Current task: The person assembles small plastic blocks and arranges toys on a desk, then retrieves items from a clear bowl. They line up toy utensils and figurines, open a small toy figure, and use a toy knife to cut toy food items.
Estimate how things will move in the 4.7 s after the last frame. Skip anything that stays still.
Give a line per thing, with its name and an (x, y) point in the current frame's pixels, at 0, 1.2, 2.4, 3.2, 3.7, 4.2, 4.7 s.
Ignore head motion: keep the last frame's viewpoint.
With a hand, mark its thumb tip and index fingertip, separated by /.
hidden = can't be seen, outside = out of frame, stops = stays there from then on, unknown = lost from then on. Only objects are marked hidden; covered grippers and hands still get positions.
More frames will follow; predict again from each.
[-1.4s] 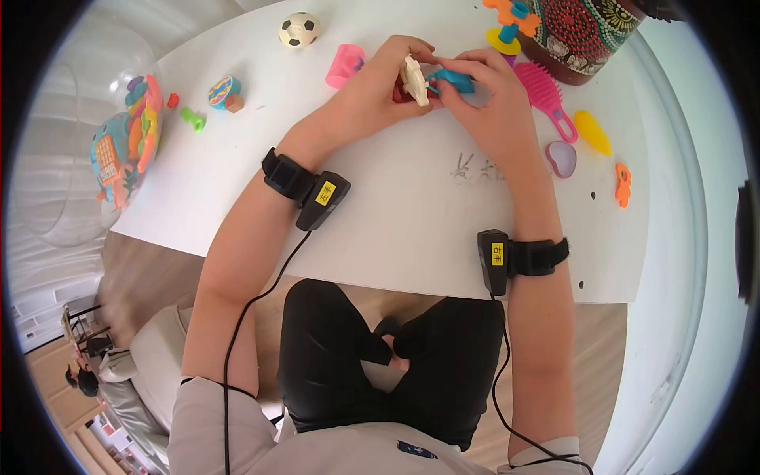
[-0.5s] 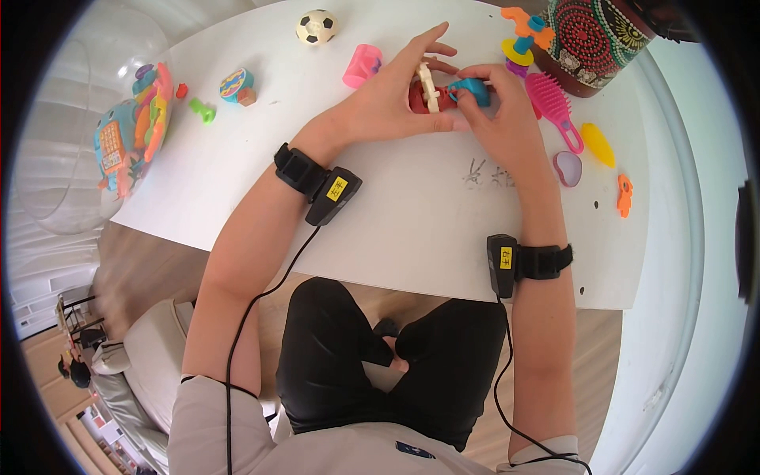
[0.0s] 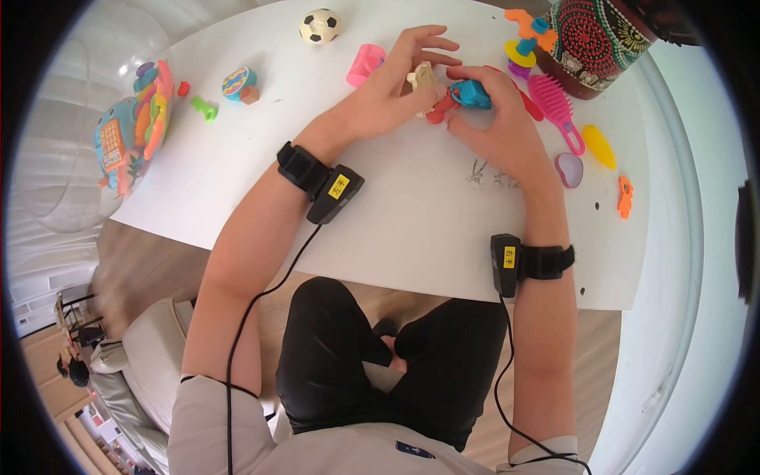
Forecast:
cream plastic ship wheel toy: (424, 83) (415, 80) (440, 70) stops
red plastic toy base: (443, 107) (456, 83) (456, 93) (455, 91) (454, 91) stops
blue plastic toy block: (471, 95) (493, 98) (482, 103) stops
left hand: (438, 93)/(450, 32) (419, 95)/(405, 62) (441, 87)/(453, 50) (435, 95)/(474, 46) (434, 91)/(460, 45) (428, 91)/(460, 47) (419, 77)/(448, 43)
right hand: (450, 112)/(459, 74) (456, 101)/(476, 80) (449, 110)/(466, 86) (449, 110)/(471, 72) stops

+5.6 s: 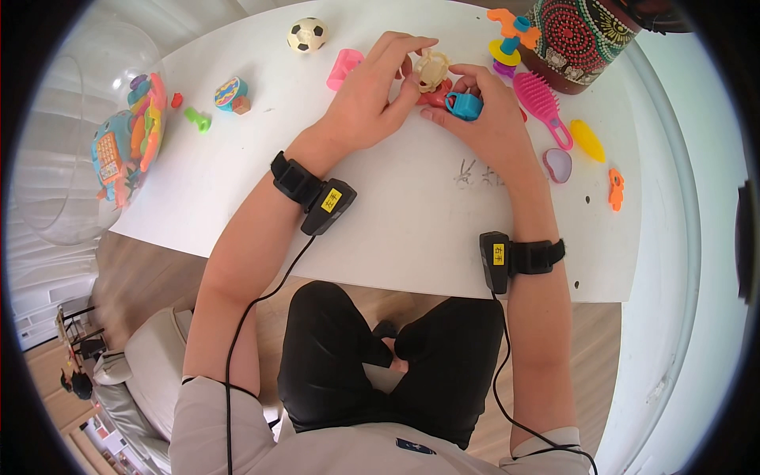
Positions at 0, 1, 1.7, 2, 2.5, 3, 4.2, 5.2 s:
left hand: (413, 78)/(437, 47) (416, 77)/(434, 41) (407, 62)/(423, 32) (421, 74)/(439, 47) (419, 74)/(438, 42) (421, 93)/(450, 37) (420, 109)/(443, 43) (413, 96)/(448, 45)

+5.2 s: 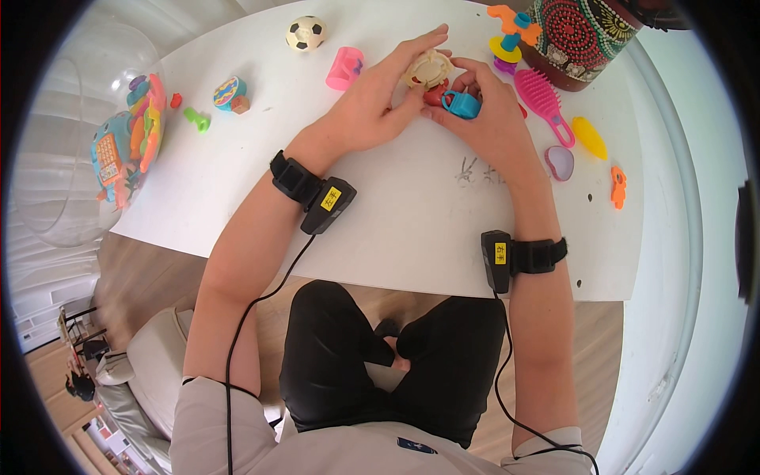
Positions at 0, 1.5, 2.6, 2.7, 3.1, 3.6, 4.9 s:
left hand: (414, 93)/(449, 41) (410, 58)/(429, 29) (406, 81)/(427, 29) (407, 83)/(426, 28) (394, 69)/(409, 17) (406, 74)/(410, 24) (420, 67)/(410, 55)

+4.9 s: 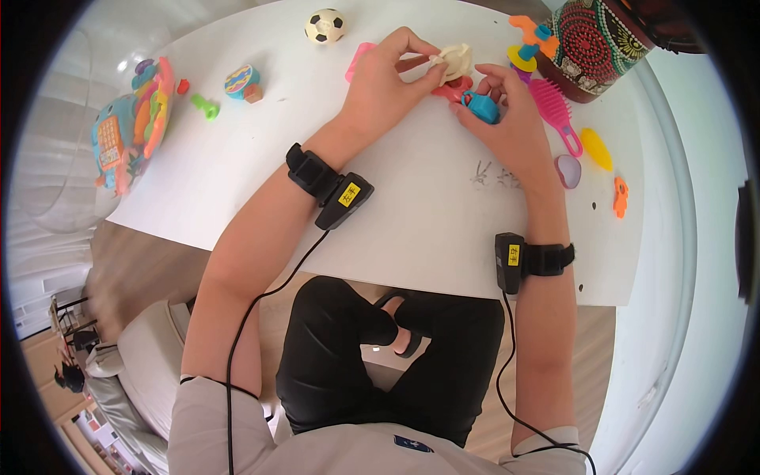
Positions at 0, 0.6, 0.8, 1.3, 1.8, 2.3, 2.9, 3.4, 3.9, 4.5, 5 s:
cream plastic ship wheel toy: (452, 62) (462, 58) (467, 60) (454, 52) (443, 51) (442, 50) (440, 48) (441, 49) (442, 56) (444, 51) (437, 47)
left hand: (443, 69)/(433, 56) (443, 63)/(436, 49) (444, 70)/(446, 45) (440, 66)/(431, 52) (431, 61)/(423, 46) (431, 61)/(421, 41) (433, 59)/(426, 39) (428, 55)/(423, 37) (434, 61)/(427, 36) (435, 57)/(427, 39) (431, 59)/(427, 27)
right hand: (456, 110)/(478, 73) (456, 110)/(480, 71) (456, 113)/(473, 76) (454, 112)/(462, 79) (455, 111)/(466, 79) stops

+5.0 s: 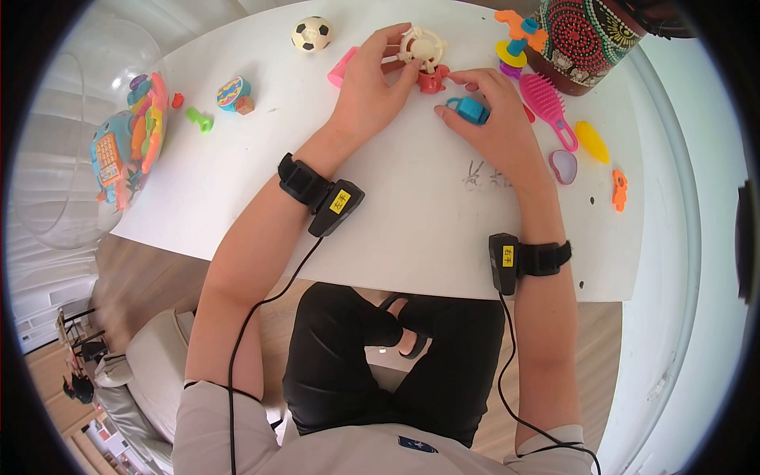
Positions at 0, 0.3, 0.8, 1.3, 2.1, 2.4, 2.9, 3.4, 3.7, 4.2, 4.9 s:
blue plastic toy block: (470, 110) (469, 111) (470, 111) (470, 110) (469, 109) (470, 110) (474, 109) (468, 108) (440, 127) (429, 125) (437, 122)
pink plastic toy block: (341, 67) (341, 67) (341, 67) (341, 67) (341, 67) (341, 67) (341, 67) (351, 89) (377, 124) (385, 130) (392, 127)
left hand: (417, 62)/(411, 28) (408, 63)/(412, 27) (413, 64)/(418, 29) (416, 65)/(419, 42) (424, 64)/(414, 35) (400, 47)/(404, 24) (340, 44)/(323, 25) (337, 111)/(330, 85) (358, 146)/(363, 113) (380, 158)/(381, 127) (372, 151)/(387, 115)
right hand: (444, 112)/(456, 80) (445, 113)/(457, 79) (445, 114)/(456, 80) (444, 113)/(455, 80) (444, 113)/(457, 79) (445, 114)/(462, 87) (456, 113)/(474, 98) (455, 115)/(474, 94) (429, 137)/(441, 113) (416, 140)/(416, 114) (417, 137)/(421, 107)

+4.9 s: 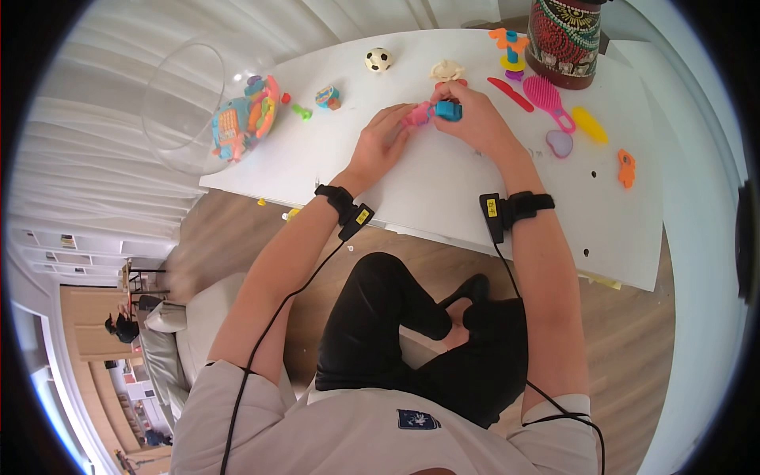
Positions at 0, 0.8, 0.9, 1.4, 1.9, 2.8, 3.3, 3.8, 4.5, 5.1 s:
blue plastic toy block: (448, 110) (445, 113) (443, 116) (446, 113) (440, 111) (434, 109) (433, 111) (430, 117) (431, 119) (437, 123)
left hand: (407, 130)/(414, 106) (412, 131)/(412, 110) (408, 131)/(410, 109) (402, 126)/(407, 107) (407, 128)/(413, 113) (403, 127)/(404, 105) (413, 128)/(398, 102) (414, 133)/(404, 101) (410, 137)/(413, 103) (415, 138)/(414, 105)
right hand: (434, 121)/(437, 101) (429, 114)/(436, 92) (430, 119)/(434, 99) (431, 119)/(432, 100) (429, 124)/(424, 102) (423, 123)/(425, 88) (425, 113)/(432, 102) (424, 125)/(426, 106) (428, 130)/(426, 113) (427, 134)/(431, 115)

